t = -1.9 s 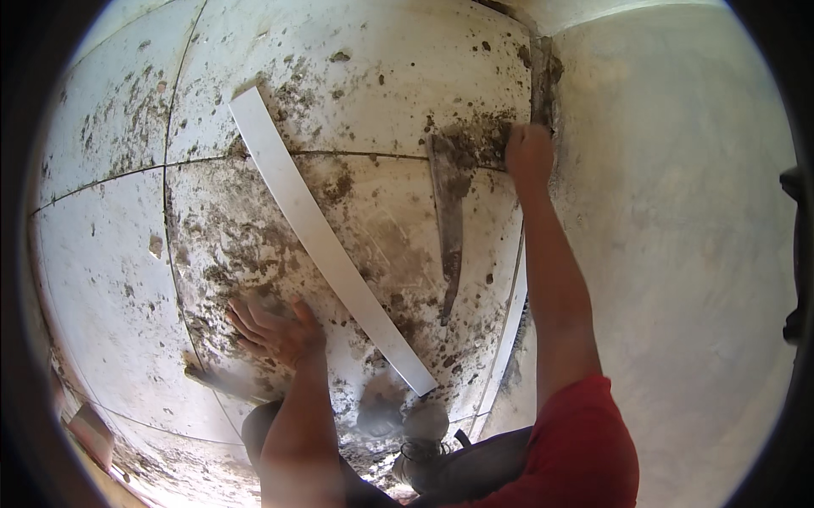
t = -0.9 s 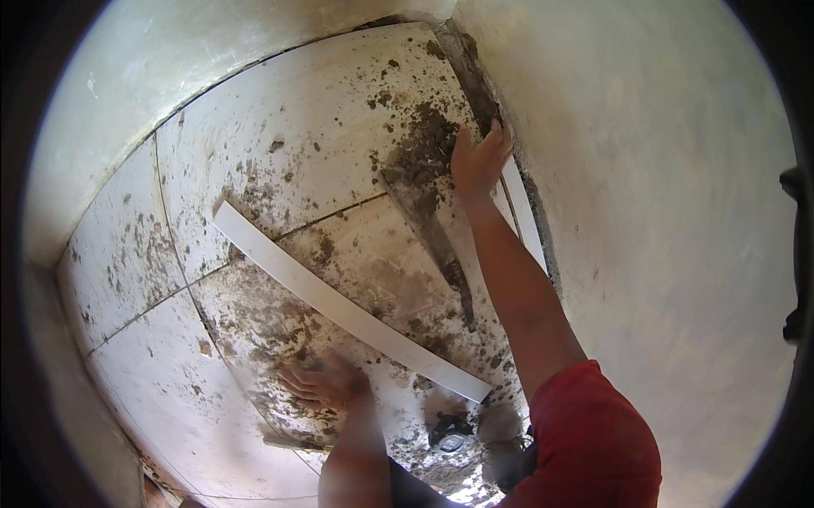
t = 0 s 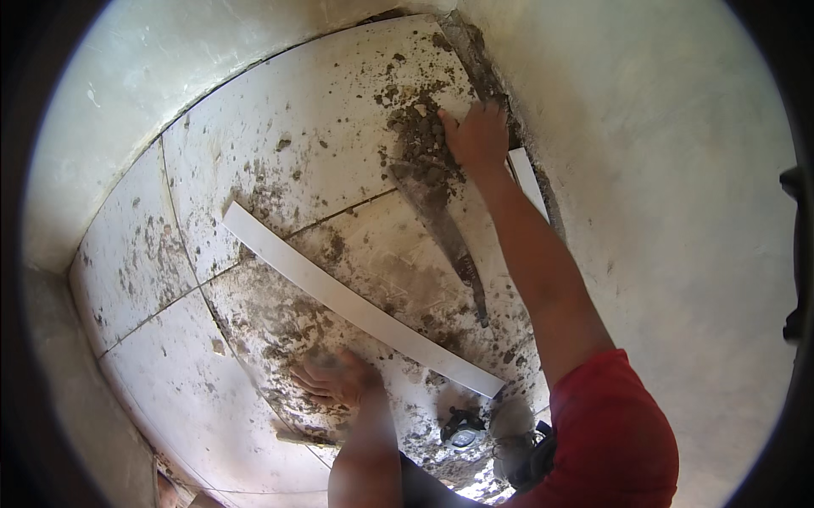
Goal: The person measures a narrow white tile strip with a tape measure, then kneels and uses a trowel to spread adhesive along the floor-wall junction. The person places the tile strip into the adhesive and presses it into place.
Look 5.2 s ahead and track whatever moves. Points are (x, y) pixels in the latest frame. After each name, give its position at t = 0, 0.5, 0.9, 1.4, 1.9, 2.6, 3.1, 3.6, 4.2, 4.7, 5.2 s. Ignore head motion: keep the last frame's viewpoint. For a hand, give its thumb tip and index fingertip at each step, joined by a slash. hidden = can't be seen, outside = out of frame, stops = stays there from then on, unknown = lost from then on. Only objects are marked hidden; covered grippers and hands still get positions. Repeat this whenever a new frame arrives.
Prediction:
long metal machete-like blade: (445, 235) (445, 235) (445, 235) (445, 235) (445, 235) (445, 235) (446, 243) (492, 190) (506, 101) (522, 117) (510, 140)
right hand: (444, 118)/(481, 107) (456, 133)/(495, 112) (417, 122)/(440, 102) (459, 135)/(501, 125) (447, 129)/(485, 120) (461, 347)/(479, 320) (463, 295)/(473, 270) (514, 238)/(509, 229) (517, 121)/(515, 91) (532, 133)/(528, 103) (524, 174)/(516, 137)

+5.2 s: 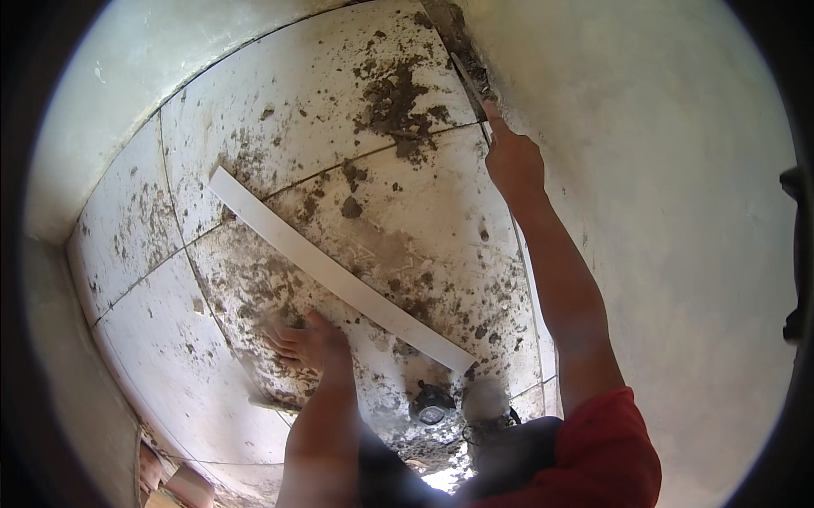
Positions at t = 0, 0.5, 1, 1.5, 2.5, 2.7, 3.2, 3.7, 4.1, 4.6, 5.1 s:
long metal machete-like blade: (485, 110) (488, 105) (487, 107) (473, 85) (511, 147) (510, 146) (496, 134) (498, 135) (502, 127) (516, 160) (517, 149)
right hand: (500, 146)/(493, 109) (494, 133)/(496, 100) (493, 133)/(494, 98) (485, 118)/(486, 86) (520, 192)/(524, 155) (522, 192)/(526, 155) (518, 189)/(511, 145) (511, 174)/(515, 136) (512, 166)/(514, 127) (536, 208)/(533, 164) (533, 190)/(530, 149)

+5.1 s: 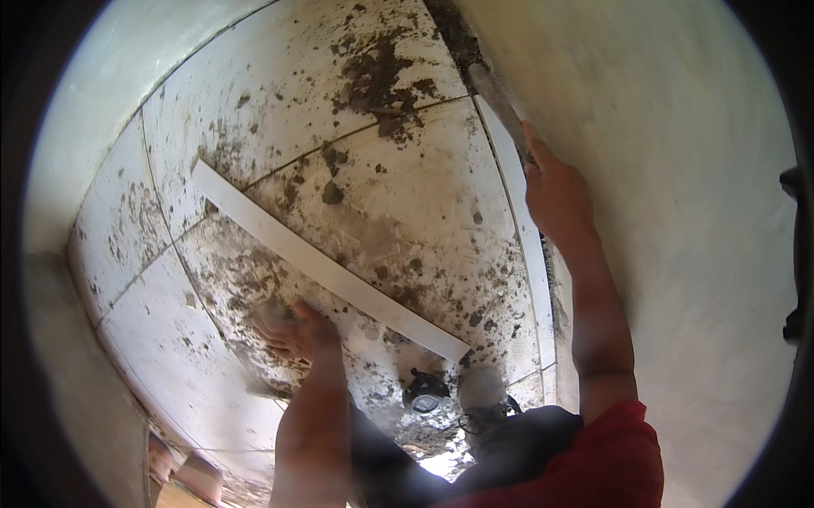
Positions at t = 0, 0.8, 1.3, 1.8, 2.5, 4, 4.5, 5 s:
long metal machete-like blade: (513, 124) (523, 114) (514, 86) (517, 105) (528, 114) (485, 120) (405, 170) (405, 170)
right hand: (530, 169)/(527, 124) (550, 143)/(534, 101) (560, 124)/(534, 85) (548, 126)/(530, 89) (541, 137)/(538, 95) (488, 149)/(492, 137) (433, 105)/(454, 115) (440, 16)/(452, 15)

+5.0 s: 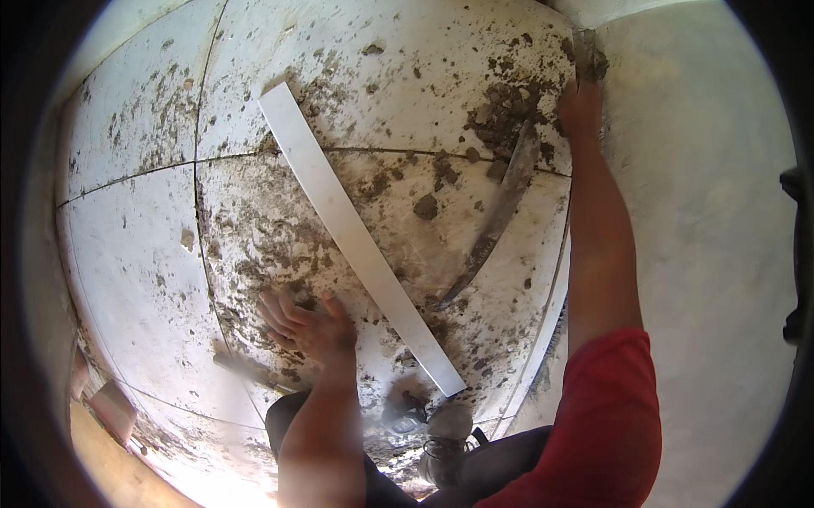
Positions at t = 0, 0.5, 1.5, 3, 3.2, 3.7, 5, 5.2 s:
long metal machete-like blade: (499, 216) (499, 216) (499, 216) (499, 216) (499, 216) (499, 216) (602, 209) (641, 200)
left hand: (324, 290)/(279, 288) (325, 289)/(279, 288) (320, 285)/(274, 286) (305, 281)/(269, 282) (306, 284)/(270, 281) (309, 282)/(265, 281) (318, 285)/(270, 285) (314, 285)/(270, 285)
right hand: (571, 83)/(575, 86) (564, 121)/(565, 124) (571, 115)/(581, 117) (545, 125)/(572, 137) (540, 129)/(560, 128) (476, 236)/(501, 244) (597, 227)/(625, 191) (608, 221)/(645, 190)

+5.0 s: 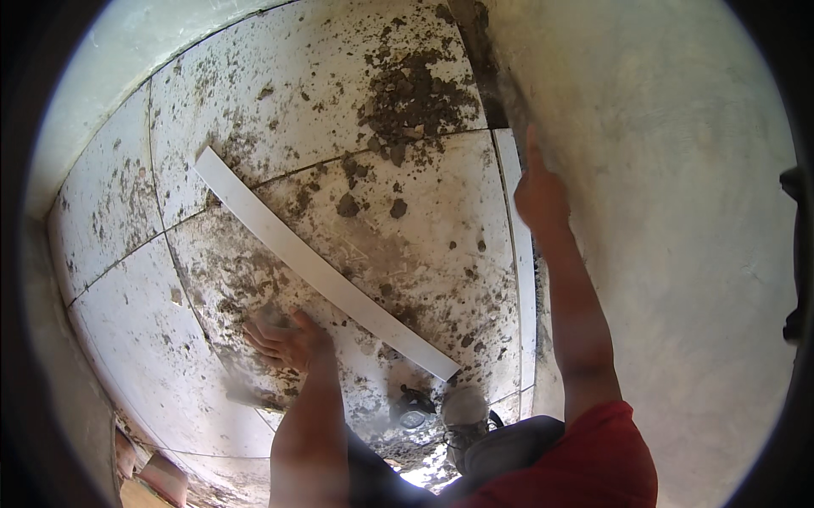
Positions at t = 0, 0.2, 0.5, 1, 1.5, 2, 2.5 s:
long metal machete-like blade: (525, 146) (559, 119) (557, 126) (537, 138) (534, 138) (523, 152) (382, 266)
right hand: (531, 166)/(545, 119) (537, 155)/(562, 109) (545, 148)/(570, 106) (535, 153)/(559, 113) (528, 162)/(549, 123) (520, 169)/(537, 133) (397, 289)/(396, 261)

